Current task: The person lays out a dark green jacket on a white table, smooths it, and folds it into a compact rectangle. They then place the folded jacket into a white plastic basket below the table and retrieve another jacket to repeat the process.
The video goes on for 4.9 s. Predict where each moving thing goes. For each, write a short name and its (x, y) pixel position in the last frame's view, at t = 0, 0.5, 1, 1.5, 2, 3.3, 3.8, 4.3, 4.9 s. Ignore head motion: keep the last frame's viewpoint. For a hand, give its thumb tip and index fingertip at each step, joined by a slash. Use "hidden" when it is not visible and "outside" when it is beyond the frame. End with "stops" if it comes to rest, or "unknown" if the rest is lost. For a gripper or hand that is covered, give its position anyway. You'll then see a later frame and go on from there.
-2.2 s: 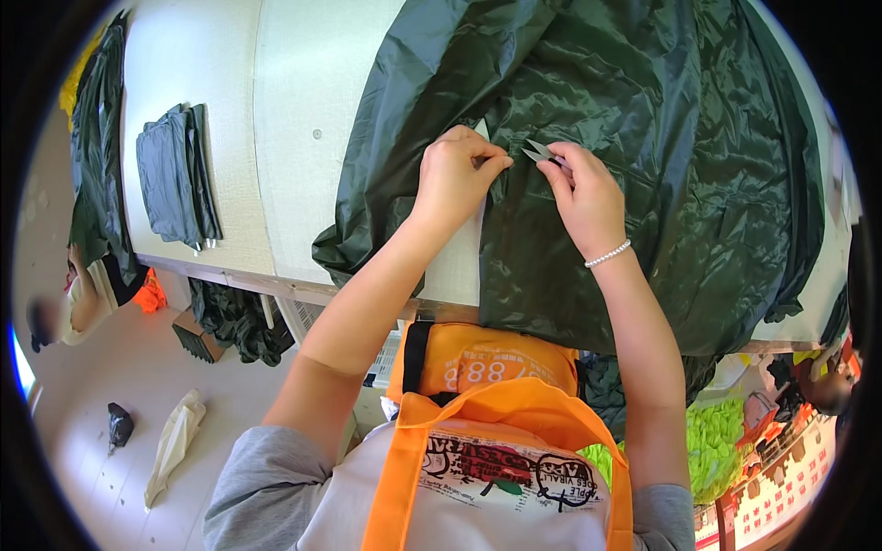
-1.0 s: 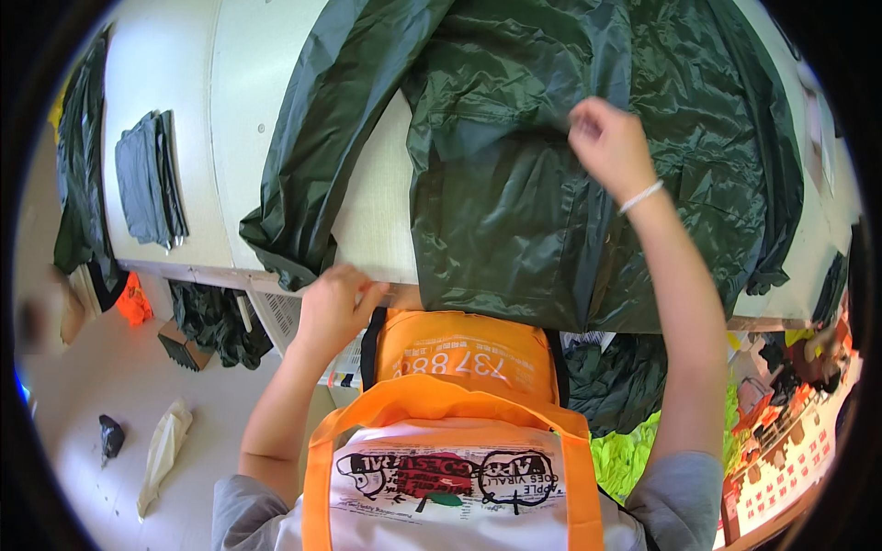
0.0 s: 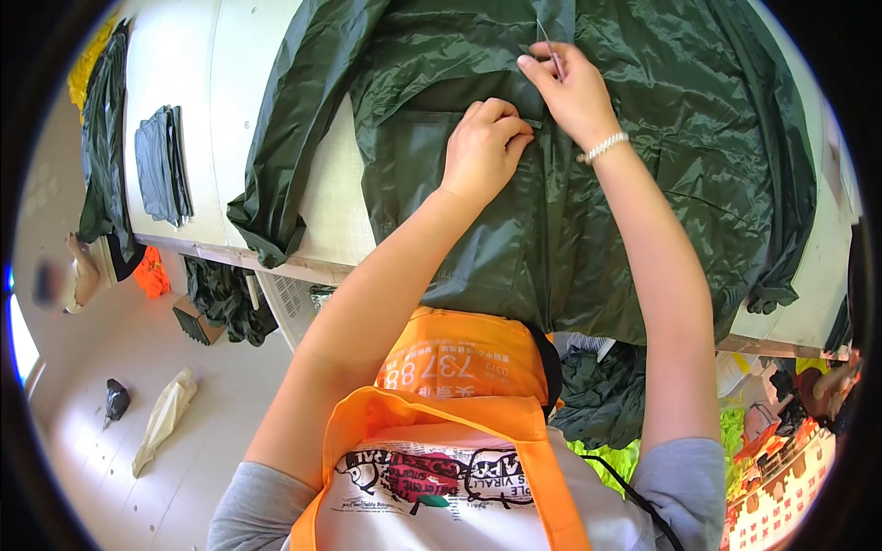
dark green jacket: (551, 103) (553, 119) (547, 116) (546, 106) (509, 96) (330, 188) (321, 199) (357, 178) (364, 184)
small thread snips: (553, 55) (559, 159) (544, 145) (547, 143) (531, 178) (317, 340) (319, 325) (313, 316) (335, 264)
left hand: (527, 139)/(523, 127) (511, 130)/(509, 127) (511, 140)/(515, 124) (515, 142)/(518, 123) (254, 256)/(264, 225) (279, 304)/(274, 269) (274, 315)/(225, 296) (302, 324)/(293, 291) (204, 322)/(242, 228)
right hand: (519, 60)/(536, 54) (561, 172)/(572, 154) (551, 161)/(558, 146) (556, 158)/(561, 141) (514, 179)/(523, 174) (299, 307)/(293, 321) (318, 305)/(283, 303) (280, 294)/(285, 244) (305, 298)/(314, 242)

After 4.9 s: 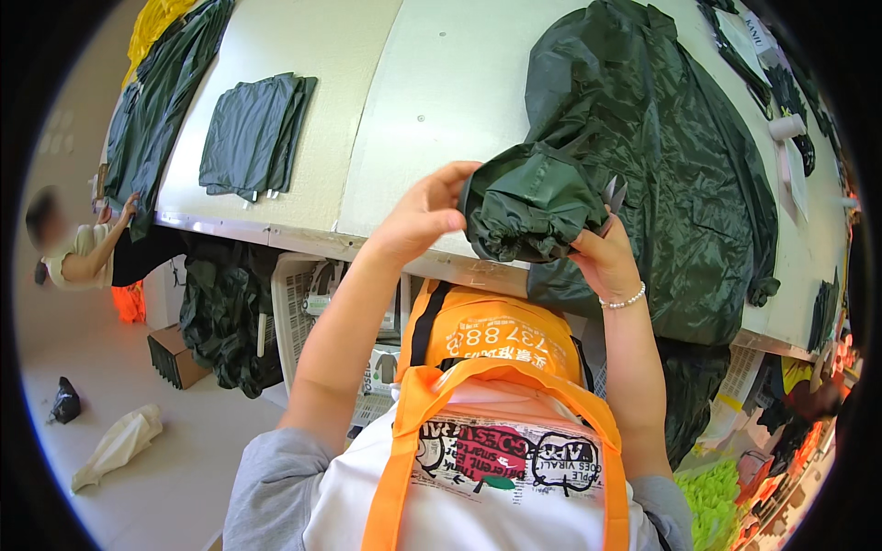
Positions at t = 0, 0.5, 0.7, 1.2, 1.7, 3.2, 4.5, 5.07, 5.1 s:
dark green jacket: (648, 158) (650, 161) (645, 156) (644, 162) (645, 174) (648, 181) stops
small thread snips: (612, 201) (615, 219) (559, 277) (611, 265) (578, 275) (695, 287) (681, 208) (688, 214) (687, 213)
left hand: (464, 220)/(489, 171) (522, 233)/(491, 188) (460, 153)/(447, 138) (500, 210)/(498, 189) (507, 236)/(507, 232) (615, 284)/(626, 247) (667, 220)/(665, 199) stops
right hand: (568, 230)/(564, 198) (566, 219)/(574, 210) (514, 264)/(543, 265) (586, 243)/(607, 246) (544, 278)/(568, 249) (697, 289)/(699, 275) (682, 214)/(685, 208) stops

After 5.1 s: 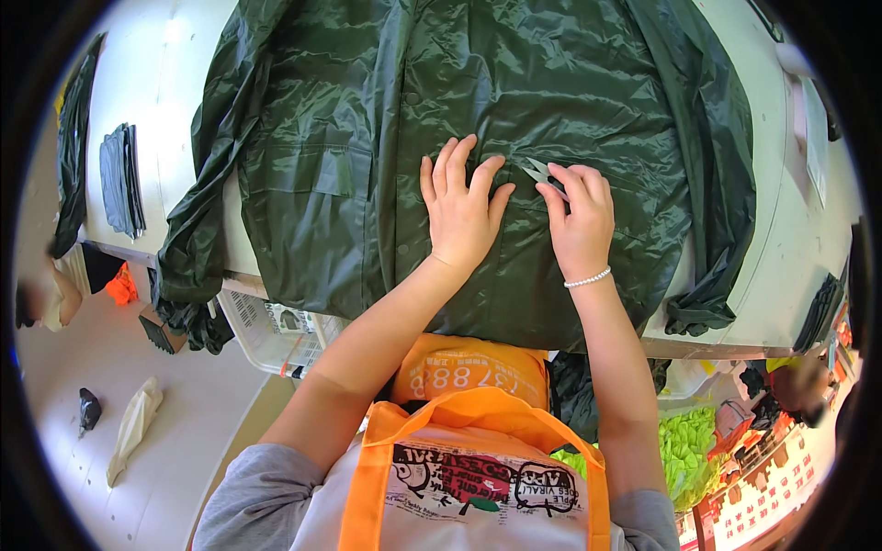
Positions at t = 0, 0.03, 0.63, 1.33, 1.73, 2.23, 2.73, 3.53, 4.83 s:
dark green jacket: (469, 124) (469, 124) (469, 124) (469, 124) (486, 111) (513, 116) (528, 120) (531, 118) (472, 137)
small thread snips: (546, 176) (543, 175) (534, 168) (639, 184) (628, 123) (688, 185) (649, 212) (667, 213) (556, 173)
left hand: (507, 187)/(498, 159) (507, 187)/(499, 160) (507, 188)/(498, 161) (482, 172)/(485, 154) (514, 182)/(511, 165) (624, 202)/(622, 198) (624, 197)/(620, 196) (637, 172)/(634, 157) (508, 192)/(500, 181)
right hand: (543, 186)/(554, 170) (540, 185)/(552, 168) (534, 177)/(544, 164) (640, 191)/(644, 182) (632, 134)/(635, 131) (676, 192)/(689, 179) (648, 226)/(657, 216) (666, 222)/(674, 207) (552, 187)/(558, 168)

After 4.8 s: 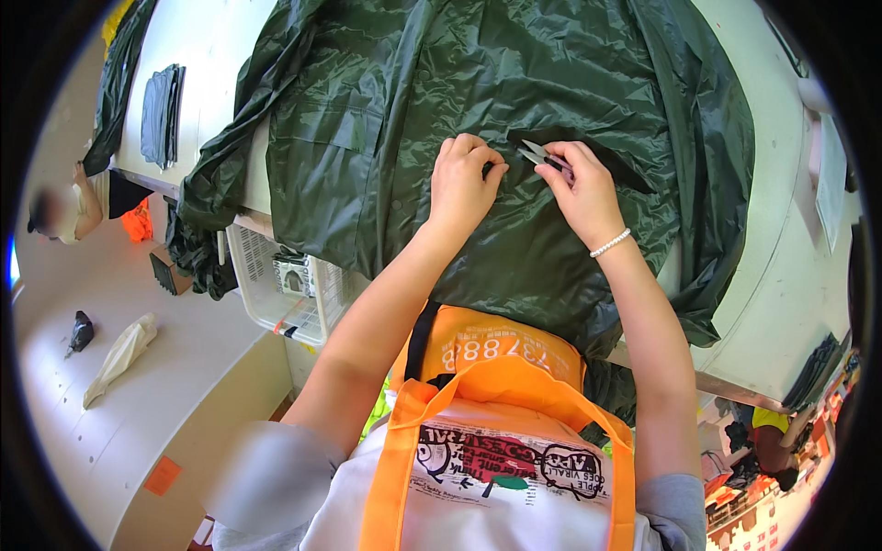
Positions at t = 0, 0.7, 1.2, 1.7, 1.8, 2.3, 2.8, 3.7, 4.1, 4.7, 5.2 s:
dark green jacket: (475, 117) (471, 116) (511, 133) (559, 160) (566, 165) (553, 158) (559, 163) (555, 157) (555, 159) (542, 157) (537, 146)
small thread snips: (546, 157) (517, 162) (713, 337) (715, 380) (723, 375) (729, 369) (720, 375) (709, 363) (715, 362) (719, 369) (762, 356)
left hand: (502, 171)/(496, 159) (492, 158)/(487, 157) (381, 322)/(366, 327) (684, 362)/(690, 342) (689, 353)/(682, 346) (690, 362)/(687, 344) (693, 356)/(695, 346) (708, 350)/(705, 337) (710, 351)/(706, 337) (710, 346)/(709, 337) (628, 330)/(641, 263)
right hand: (540, 169)/(549, 154) (522, 174)/(526, 161) (701, 326)/(720, 309) (694, 376)/(713, 343) (707, 369)/(721, 340) (697, 370)/(716, 345) (704, 365)/(712, 361) (702, 368)/(715, 360) (705, 370)/(720, 360) (690, 375)/(705, 353) (752, 338)/(745, 348)

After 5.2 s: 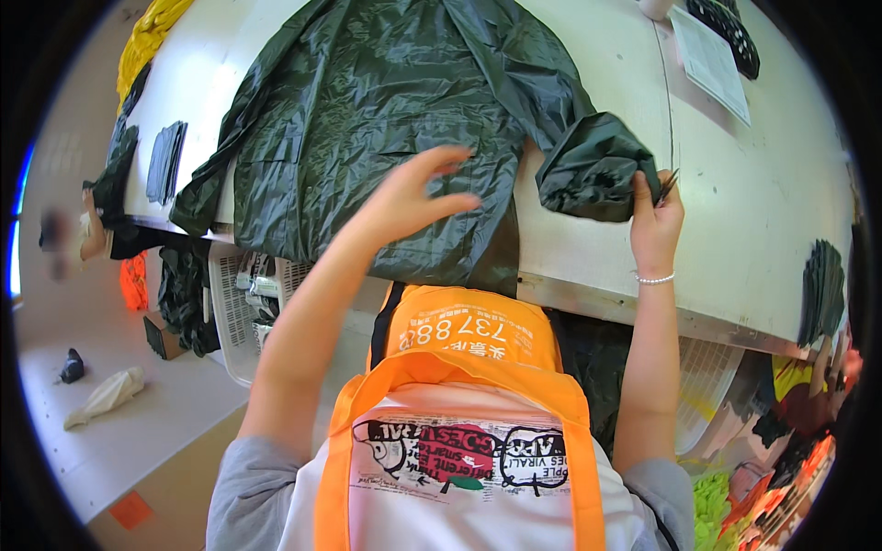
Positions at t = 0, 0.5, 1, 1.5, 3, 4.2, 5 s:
dark green jacket: (386, 121) (366, 123) (380, 120) (384, 117) (388, 121) (393, 152) (347, 141)
small thread snips: (667, 187) (675, 200) (674, 254) (636, 280) (623, 234) hidden (367, 251)
left hand: (473, 207)/(466, 153) (584, 196)/(572, 165) (490, 191)/(493, 164) (536, 225)/(541, 220) (539, 256)/(539, 244) (324, 90)/(307, 68) (296, 235)/(310, 218)
right hand: (634, 171)/(643, 194) (642, 177)/(645, 191) (656, 235)/(665, 247) (610, 263)/(629, 259) (583, 259)/(608, 212) (495, 94)/(491, 73) (348, 252)/(353, 253)

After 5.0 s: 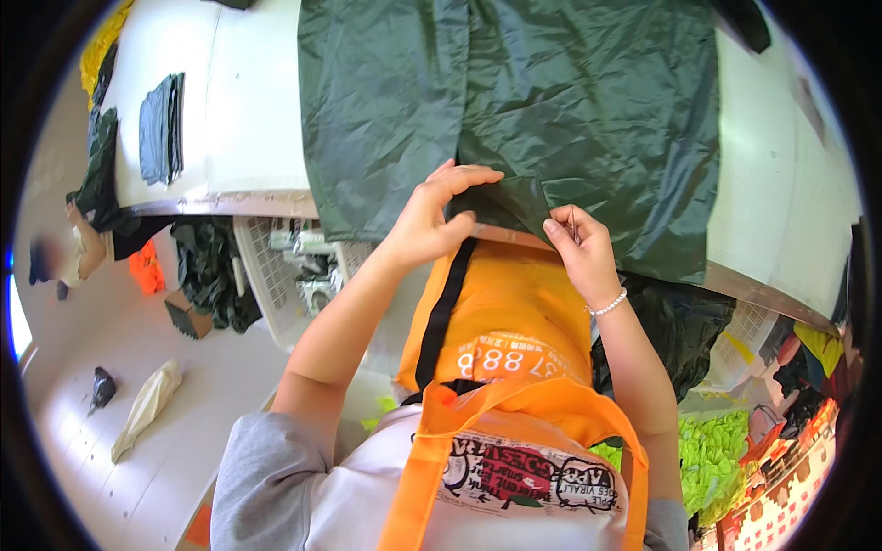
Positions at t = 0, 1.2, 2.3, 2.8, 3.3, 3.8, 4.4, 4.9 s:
dark green jacket: (503, 62) outside (444, 39) (413, 45) (411, 18) (412, 39) (535, 96) (598, 57)
small thread snips: (573, 227) (636, 216) (460, 232) (469, 208) (436, 200) (440, 195) (780, 186) hidden
left hand: (470, 203)/(497, 179) (593, 205)/(591, 202) (416, 236)/(406, 238) (391, 216)/(392, 208) (368, 196)/(376, 193) (378, 189)/(386, 182) (323, 154)/(331, 146) (438, 187)/(438, 185)
right hand: (545, 226)/(547, 226) (626, 223)/(651, 232) (452, 241)/(468, 229) (453, 222)/(472, 205) (420, 212)/(440, 197) (425, 207)/(446, 190) (777, 164)/(775, 157) unknown

